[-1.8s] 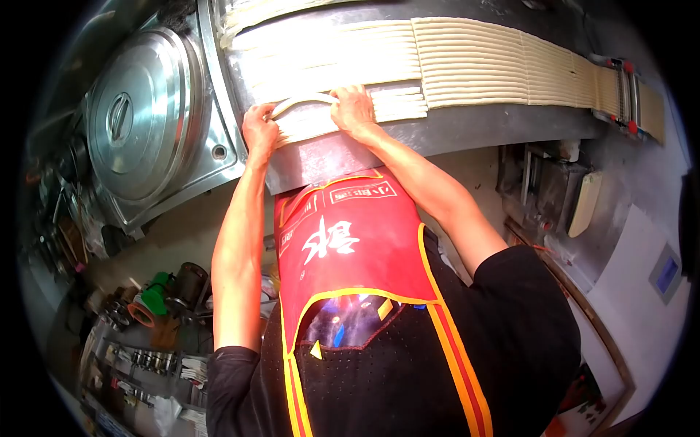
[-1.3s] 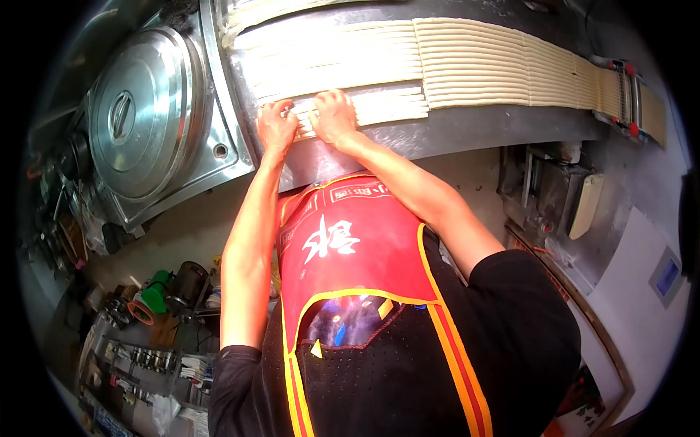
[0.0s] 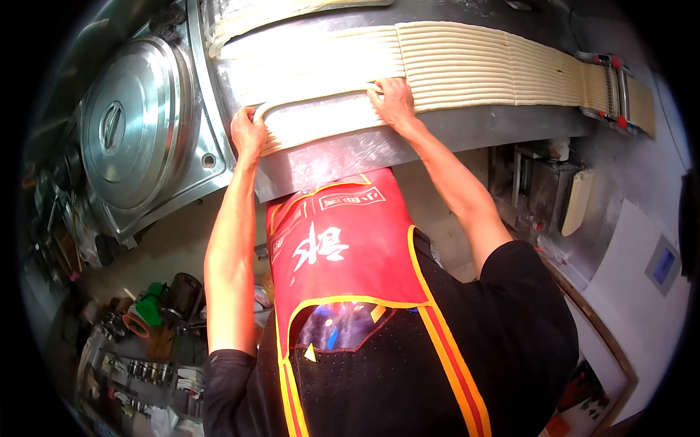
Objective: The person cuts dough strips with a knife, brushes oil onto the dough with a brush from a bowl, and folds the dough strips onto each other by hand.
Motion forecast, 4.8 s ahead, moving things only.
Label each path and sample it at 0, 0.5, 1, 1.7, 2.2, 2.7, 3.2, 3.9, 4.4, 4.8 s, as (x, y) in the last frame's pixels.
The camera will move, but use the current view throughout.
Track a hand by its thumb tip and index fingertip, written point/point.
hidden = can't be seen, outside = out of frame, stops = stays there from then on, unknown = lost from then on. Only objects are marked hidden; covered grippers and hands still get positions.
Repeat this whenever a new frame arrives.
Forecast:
long pale dough strip: (316, 93) (304, 95) (305, 106) (323, 99) (323, 100) (323, 100) hidden hidden hidden hidden
long pale dough strip: (317, 82) (317, 82) (317, 82) (317, 82) (319, 86) (315, 85) (301, 90) (298, 102) (323, 93) (322, 95)
left hand: (256, 119)/(253, 113) (273, 114)/(274, 106) (285, 109)/(287, 103) (263, 122)/(263, 115) (248, 105)/(242, 104) (251, 114)/(252, 107) (268, 107)/(270, 100) (286, 106)/(288, 102) (256, 118)/(256, 110) (250, 98)/(243, 99)
right hand: (370, 92)/(375, 86) (327, 99)/(325, 92) (313, 107)/(312, 101) (383, 94)/(381, 89) (384, 88)/(388, 79) (374, 85)/(376, 79) (328, 94)/(327, 90) (306, 104)/(303, 96) (395, 88)/(393, 82) (386, 81)/(391, 74)

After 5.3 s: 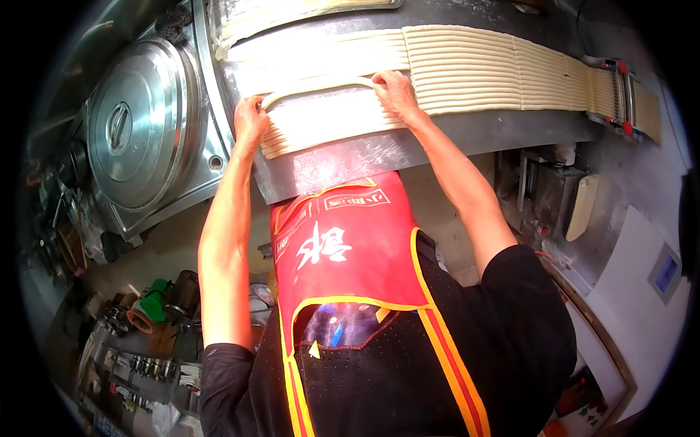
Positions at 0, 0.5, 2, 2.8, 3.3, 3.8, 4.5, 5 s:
long pale dough strip: (324, 75) (324, 75) (325, 76) (313, 87) (294, 95) (325, 88) stops
left hand: (260, 107)/(259, 100) (281, 101)/(281, 97) (251, 95)/(246, 93) (271, 98)/(274, 94) (279, 100)/(283, 95) (260, 110)/(259, 103) (278, 103)/(279, 98) (251, 91)/(243, 87)
right hand: (375, 84)/(374, 82) (331, 92)/(329, 88) (392, 80)/(394, 68) (347, 85)/(343, 81) (295, 100)/(293, 96) (392, 81)/(392, 76) (360, 91)/(360, 85) (388, 75)/(391, 62)

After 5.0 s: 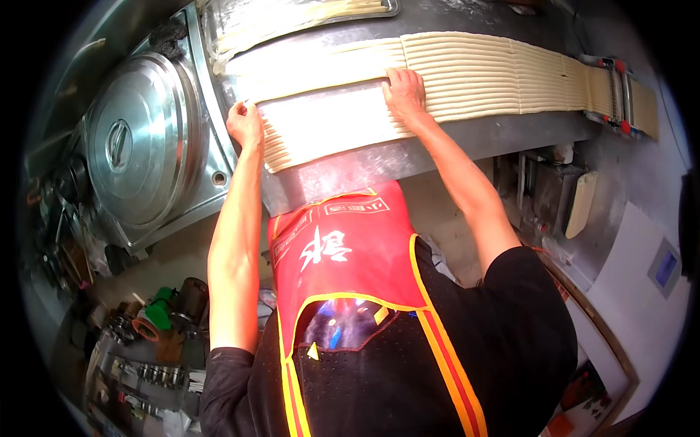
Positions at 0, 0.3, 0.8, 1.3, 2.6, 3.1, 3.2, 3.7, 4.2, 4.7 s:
long pale dough strip: (319, 83) (319, 83) (309, 87) (299, 102) (324, 92) hidden hidden hidden hidden hidden
long pale dough strip: hidden hidden (322, 76) (322, 76) (318, 77) (304, 81) (301, 83) (300, 95) (318, 90) (322, 86)
left hand: (250, 105)/(241, 100) (258, 103)/(251, 102) (271, 104)/(271, 98) (283, 104)/(285, 98) (257, 100)/(253, 101) (267, 100)/(268, 95) (271, 101)/(272, 96) (282, 102)/(280, 97) (251, 112)/(250, 104) (246, 93)/(240, 97)
right hand: (385, 85)/(388, 71) (375, 83)/(380, 77) (344, 87)/(345, 83) (302, 104)/(300, 96) (376, 76)/(381, 72) (334, 82)/(334, 78) (322, 87)/(320, 83) (305, 103)/(303, 94) (384, 81)/(383, 76) (381, 70)/(389, 66)

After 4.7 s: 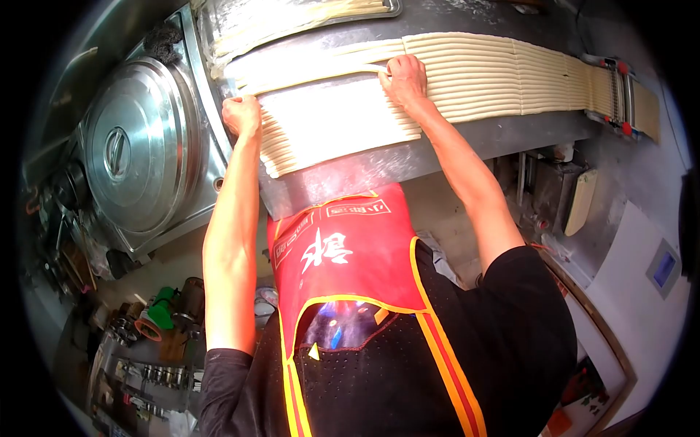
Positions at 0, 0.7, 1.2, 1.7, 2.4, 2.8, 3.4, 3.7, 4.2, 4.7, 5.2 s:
long pale dough strip: (317, 74) (305, 78) (288, 92) (312, 86) (318, 80) (321, 81) (321, 81) hidden hidden hidden hidden
long pale dough strip: hidden (319, 66) (319, 66) (319, 66) (319, 66) (316, 67) (311, 70) (297, 75) (298, 84) (316, 79) (323, 77)
left hand: (245, 97)/(238, 100) (252, 102)/(250, 94) (248, 106)/(257, 97) (259, 101)/(257, 99) (254, 106)/(251, 105) (247, 92)/(241, 92) (244, 104)/(251, 94) (264, 93)/(266, 88) (281, 93)/(279, 90) (253, 105)/(251, 97) (247, 88)/(237, 92)
right hand: (382, 72)/(390, 67) (351, 77)/(350, 69) (309, 90)/(307, 84) (347, 86)/(344, 81) (383, 74)/(383, 66) (383, 68)/(386, 56) (371, 72)/(369, 67) (323, 80)/(322, 75) (310, 93)/(306, 84) (380, 72)/(378, 66) (376, 63)/(381, 58)

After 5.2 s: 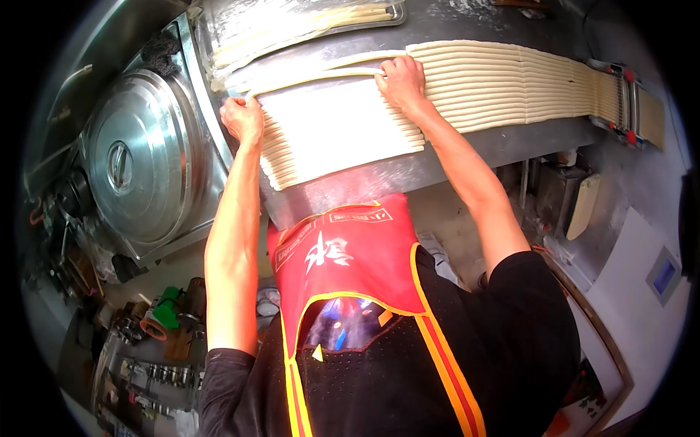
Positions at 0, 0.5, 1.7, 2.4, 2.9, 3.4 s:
long pale dough strip: (318, 75) (300, 83) (320, 85) hidden hidden hidden
long pale dough strip: (319, 64) (319, 64) (321, 66) (302, 85) (316, 81) (322, 77)
left hand: (249, 99)/(238, 103) (245, 105)/(248, 100) (249, 89)/(249, 81) (266, 100)/(267, 94) (261, 101)/(259, 96) (264, 100)/(262, 93)
right hand: (379, 73)/(384, 67) (342, 82)/(338, 76) (385, 74)/(385, 70) (312, 90)/(308, 84) (363, 79)/(362, 75) (375, 75)/(374, 60)

